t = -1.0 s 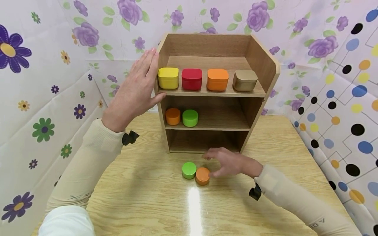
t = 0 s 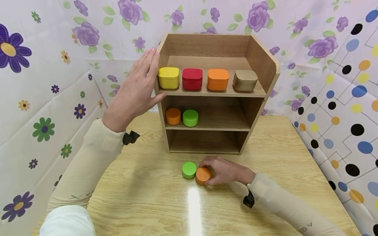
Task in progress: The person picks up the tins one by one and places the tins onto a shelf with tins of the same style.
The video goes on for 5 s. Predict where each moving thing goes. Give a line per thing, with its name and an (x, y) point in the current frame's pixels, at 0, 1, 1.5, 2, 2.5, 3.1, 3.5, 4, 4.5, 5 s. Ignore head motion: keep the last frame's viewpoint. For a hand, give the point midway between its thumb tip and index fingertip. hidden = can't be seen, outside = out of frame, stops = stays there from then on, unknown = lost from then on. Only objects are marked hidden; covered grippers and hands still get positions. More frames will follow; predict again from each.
round orange tin: (203, 176) (215, 151) (214, 133) (210, 120) stops
right hand: (200, 174) (212, 150) (211, 132) (207, 120) (207, 117) (206, 117) (212, 117) (209, 132) (197, 150) (189, 163)

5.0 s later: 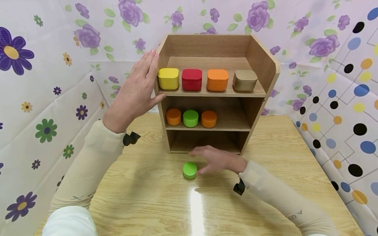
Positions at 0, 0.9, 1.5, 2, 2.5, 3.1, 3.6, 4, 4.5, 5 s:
round green tin: (190, 170) (191, 171) (203, 176) (216, 168) (229, 151) (232, 131) (232, 121) stops
right hand: (190, 163) (188, 172) (202, 176) (213, 169) (225, 151) (228, 131) (227, 121) stops

